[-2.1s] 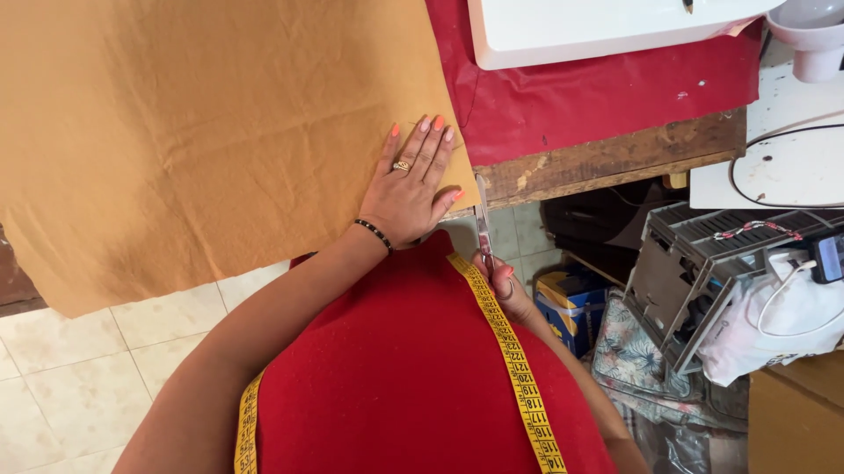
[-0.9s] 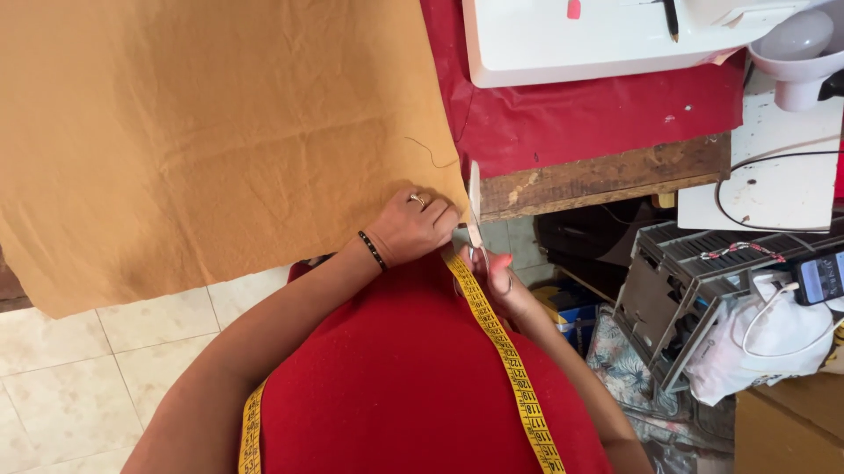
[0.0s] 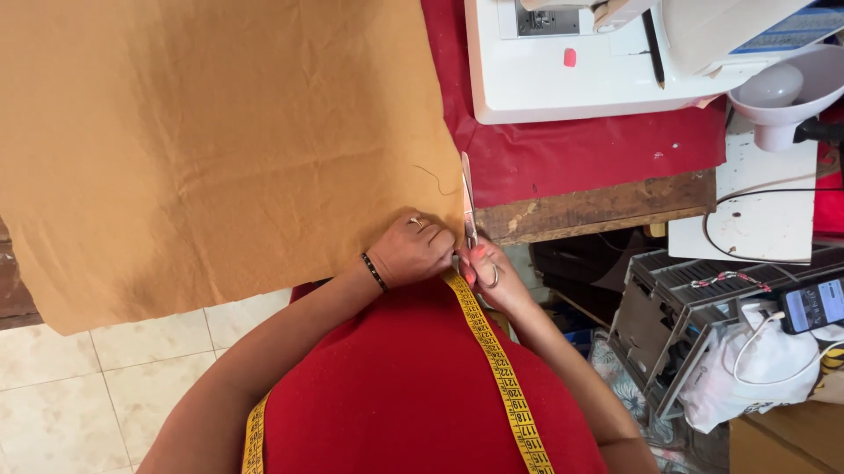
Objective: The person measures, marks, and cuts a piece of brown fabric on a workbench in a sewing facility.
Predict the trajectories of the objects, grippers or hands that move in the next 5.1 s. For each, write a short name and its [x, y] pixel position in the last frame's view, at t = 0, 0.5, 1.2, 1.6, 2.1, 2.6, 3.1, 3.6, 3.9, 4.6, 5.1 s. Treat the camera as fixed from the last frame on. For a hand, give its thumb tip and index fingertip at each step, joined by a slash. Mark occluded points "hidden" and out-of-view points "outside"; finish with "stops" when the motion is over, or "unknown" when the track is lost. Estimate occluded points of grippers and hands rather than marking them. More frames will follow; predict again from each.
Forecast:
brown fabric piece: [224, 138] [217, 137] [207, 137] [211, 136] [212, 124] [231, 112] [238, 80] [237, 55] [231, 63] [210, 44] [203, 97]
metal scissors: [470, 224] [468, 191] [452, 163] [453, 139] [449, 121] [448, 95] [451, 105] [445, 61] [442, 9] outside [447, 61]
left hand: [451, 242]/[440, 243] [455, 244]/[440, 244] [451, 253]/[442, 245] [442, 244]/[451, 247] outside outside outside outside outside outside outside
right hand: [481, 241]/[462, 262] [484, 198]/[461, 229] [462, 176]/[444, 207] [462, 152]/[441, 185] [481, 132]/[439, 173] [472, 114]/[448, 161] [469, 142]/[450, 169] [458, 101]/[447, 128] [462, 50]/[433, 89] outside/[426, 34] [431, 139]/[452, 115]

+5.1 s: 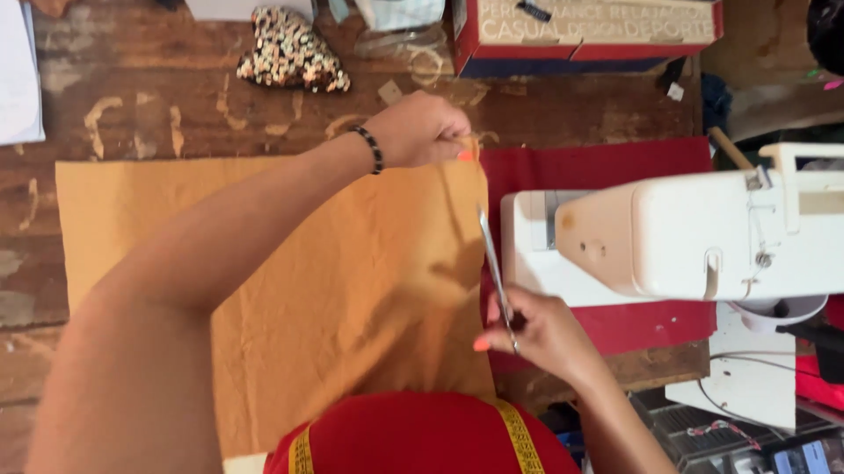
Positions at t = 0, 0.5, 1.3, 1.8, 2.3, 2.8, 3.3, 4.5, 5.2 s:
brown fabric piece: [283, 296] [282, 294] [294, 303] [231, 323] [235, 318] [221, 328] [210, 342] stops
metal scissors: [496, 276] [580, 335] [585, 343] stops
left hand: [461, 153]/[456, 144] [343, 392]/[325, 341] [137, 373]/[86, 367] [58, 387]/[32, 387] [49, 369]/[18, 363] [70, 431]/[45, 399] [222, 423]/[193, 374] [185, 422]/[157, 384] [113, 473]/[79, 456]
right hand: [478, 343]/[496, 319] [623, 368]/[607, 345] [484, 332]/[494, 328] [440, 348]/[451, 341] [456, 341]/[467, 334] [459, 385]/[475, 385] [319, 407]/[339, 358] [529, 386]/[527, 361] [423, 406]/[435, 367]

